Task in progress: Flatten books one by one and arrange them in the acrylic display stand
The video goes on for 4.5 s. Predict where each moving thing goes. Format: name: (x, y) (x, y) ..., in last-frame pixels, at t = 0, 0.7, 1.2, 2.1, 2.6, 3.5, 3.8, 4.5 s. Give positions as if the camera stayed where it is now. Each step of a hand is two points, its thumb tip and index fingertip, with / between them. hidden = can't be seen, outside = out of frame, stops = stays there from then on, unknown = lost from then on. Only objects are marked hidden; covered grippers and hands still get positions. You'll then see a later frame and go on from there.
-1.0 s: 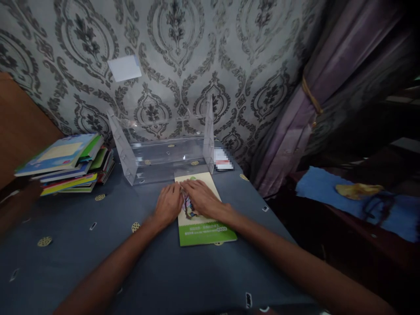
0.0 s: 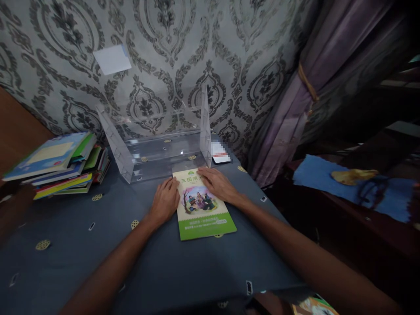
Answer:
right hand: (203, 178)/(195, 173) (207, 188)/(200, 181) (218, 209)/(208, 202) (181, 269)/(171, 247) (214, 268)/(199, 245) (211, 199)/(204, 192) (207, 185)/(200, 178) (213, 181)/(205, 174)

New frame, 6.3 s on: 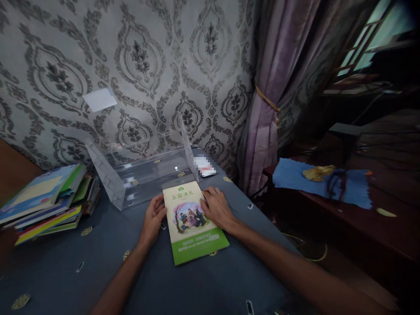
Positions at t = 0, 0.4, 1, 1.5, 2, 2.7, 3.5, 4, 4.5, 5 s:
cream and green illustrated book: (191, 219) (191, 219) (191, 218) (192, 220) (193, 219) (194, 220) (171, 231) (168, 233) (165, 236) (155, 229)
left hand: (168, 207)/(165, 197) (169, 208)/(166, 195) (178, 205)/(182, 198) (191, 201)/(200, 191) (191, 203)/(203, 192) (184, 196)/(190, 192) (193, 201)/(190, 197) (193, 208)/(190, 201) (191, 212)/(191, 204) (185, 230)/(184, 218)
right hand: (201, 200)/(201, 198) (201, 200)/(201, 197) (205, 195)/(198, 197) (202, 194)/(206, 201) (205, 192)/(207, 197) (203, 192)/(203, 193) (189, 217)/(192, 227) (196, 222)/(200, 222) (197, 207)/(189, 204) (192, 220)/(190, 223)

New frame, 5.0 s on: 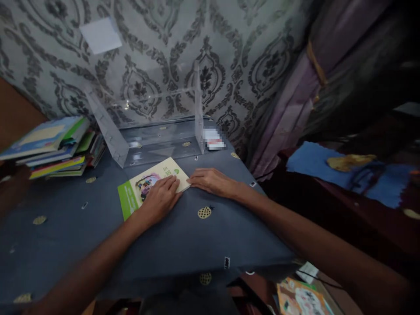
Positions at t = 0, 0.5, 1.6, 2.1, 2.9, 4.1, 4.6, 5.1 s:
cream and green illustrated book: (153, 187) (152, 189) (154, 188) (154, 188) (160, 193) stops
left hand: (181, 193)/(182, 183) (182, 192)/(181, 187) (174, 192)/(179, 189) (165, 201)/(167, 191) (154, 233)/(160, 210) (151, 227)/(159, 211) stops
right hand: (190, 185)/(187, 188) (190, 185)/(185, 190) (190, 183)/(188, 188) (188, 187)/(183, 186) (178, 190)/(174, 192) (164, 228)/(162, 225) (164, 234)/(163, 227) (164, 234)/(162, 229)

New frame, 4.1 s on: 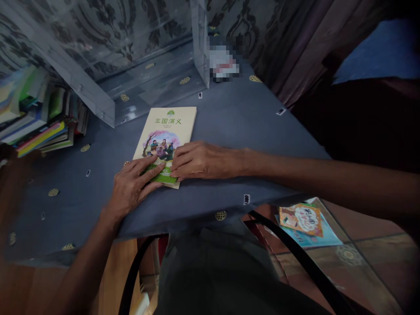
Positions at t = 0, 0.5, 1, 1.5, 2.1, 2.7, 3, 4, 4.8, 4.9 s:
left hand: (161, 181)/(165, 165) (161, 182)/(165, 164) (160, 181)/(166, 163) (161, 182)/(166, 164) (161, 182)/(166, 164) (161, 182)/(165, 165) (162, 184)/(166, 164) (172, 180)/(174, 159) (196, 139)/(200, 116) (196, 139)/(200, 116)
right hand: (174, 179)/(172, 178) (175, 185)/(174, 179) (175, 185)/(173, 181) (175, 183)/(172, 182) (176, 185)/(174, 182) (177, 185)/(173, 185) (178, 188)/(174, 188) (186, 196)/(176, 190) (178, 202)/(186, 201) (180, 199)/(187, 199)

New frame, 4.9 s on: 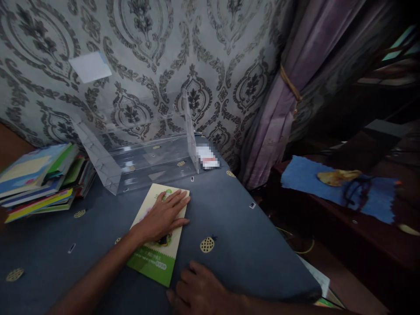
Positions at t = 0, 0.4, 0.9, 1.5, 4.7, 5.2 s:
cream and green illustrated book: (159, 227) (159, 227) (157, 228) (172, 227) (153, 72) (157, 79)
left hand: (187, 221)/(192, 200) (185, 218)/(189, 199) (149, 215)/(152, 202) (152, 214)/(149, 204) (130, 82)/(130, 68) (135, 85)/(135, 75)
right hand: (166, 298)/(174, 298) (162, 297)/(155, 287) (178, 305)/(163, 285) (206, 270)/(198, 268) (177, 72)/(169, 68) (180, 78)/(174, 77)

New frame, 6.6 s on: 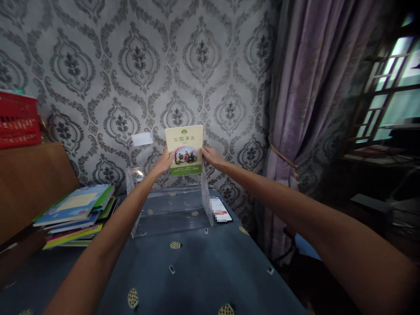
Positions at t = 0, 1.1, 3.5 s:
left hand: (173, 152)/(171, 150) (171, 148)/(171, 150) (156, 164)/(156, 158)
right hand: (200, 148)/(197, 154) (193, 150)/(195, 148) (208, 155)/(205, 155)

